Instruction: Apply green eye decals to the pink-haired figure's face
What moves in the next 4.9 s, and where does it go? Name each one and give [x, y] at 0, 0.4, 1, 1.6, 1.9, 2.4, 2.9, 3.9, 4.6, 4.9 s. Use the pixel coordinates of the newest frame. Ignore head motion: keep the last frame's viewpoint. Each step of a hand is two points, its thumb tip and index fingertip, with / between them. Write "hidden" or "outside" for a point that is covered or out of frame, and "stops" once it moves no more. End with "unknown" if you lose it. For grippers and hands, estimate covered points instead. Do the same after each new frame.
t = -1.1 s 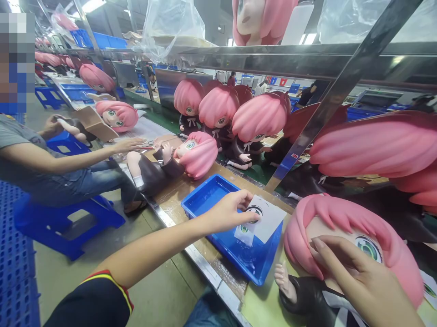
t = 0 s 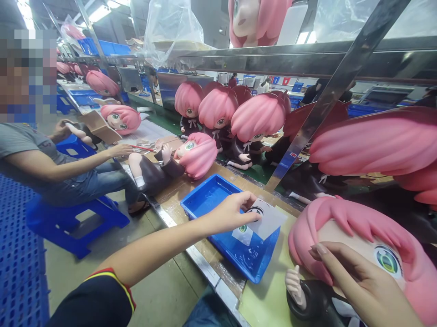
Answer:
green eye decal on white backing paper: [266, 219] [266, 216] [284, 224] [282, 230] [286, 231] [286, 229] [289, 231] hidden hidden hidden
left hand: [263, 216]/[258, 210] [262, 203]/[260, 202] [280, 223]/[269, 206] [275, 223]/[270, 211] [281, 220]/[276, 221] [282, 220]/[276, 222] [288, 221]/[278, 221] unknown
right hand: [316, 249]/[317, 254] [317, 243]/[313, 248] [298, 228]/[295, 235] [301, 234]/[295, 238] [305, 232]/[301, 241] [299, 229]/[302, 241] [306, 225]/[304, 236] unknown

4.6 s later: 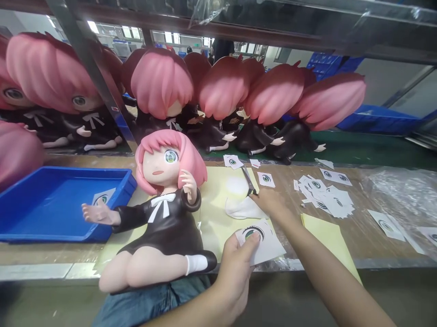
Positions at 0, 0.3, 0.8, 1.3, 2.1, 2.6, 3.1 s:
green eye decal on white backing paper: [261, 243] [254, 232] [247, 219] [251, 215] [257, 212] [306, 205] [324, 207]
black-handled scissors: [250, 185] [251, 187] [251, 187] [252, 185] [307, 162] [326, 207] [347, 259]
left hand: [261, 228]/[258, 225] [253, 221]/[251, 219] [244, 211]/[239, 206] [246, 206]/[243, 204] [260, 200]/[256, 202] [310, 197]/[307, 198] [328, 200]/[325, 202]
right hand: [251, 195]/[259, 196] [253, 198]/[261, 197] [249, 197]/[256, 197] [252, 198]/[258, 196] [298, 182]/[295, 184] unknown

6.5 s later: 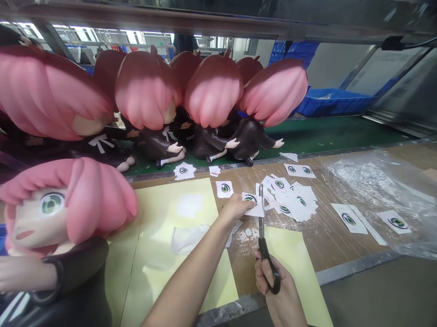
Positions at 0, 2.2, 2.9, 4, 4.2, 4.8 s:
green eye decal on white backing paper: [253, 204] outside outside [61, 223] [67, 220] [71, 217]
pink-haired figure in black dress: [38, 272] [38, 272] [23, 298] [88, 267] [89, 266] [92, 265]
left hand: [251, 195]/[249, 197] outside outside [51, 216]/[38, 198] [58, 213]/[40, 196] [67, 204]/[45, 190]

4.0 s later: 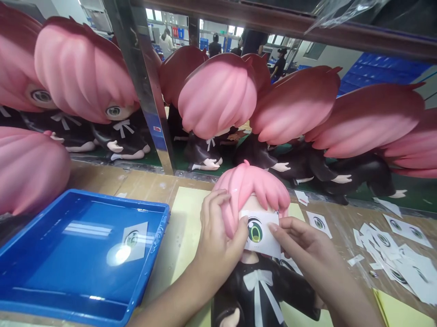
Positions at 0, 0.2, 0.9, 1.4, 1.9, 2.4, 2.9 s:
green eye decal on white backing paper: [261, 233] [266, 232] [266, 228] [266, 228] [265, 228] [287, 288] [334, 233]
left hand: [238, 218]/[230, 197] [241, 216]/[233, 196] [242, 208]/[233, 190] [245, 204]/[233, 187] [247, 199]/[233, 185] [245, 200]/[231, 185] [227, 226]/[227, 214]
right hand: [270, 222]/[270, 230] [273, 219]/[274, 231] [271, 217]/[269, 222] [271, 216]/[267, 221] [270, 217]/[271, 222] [290, 266]/[294, 276] [350, 228]/[346, 231]

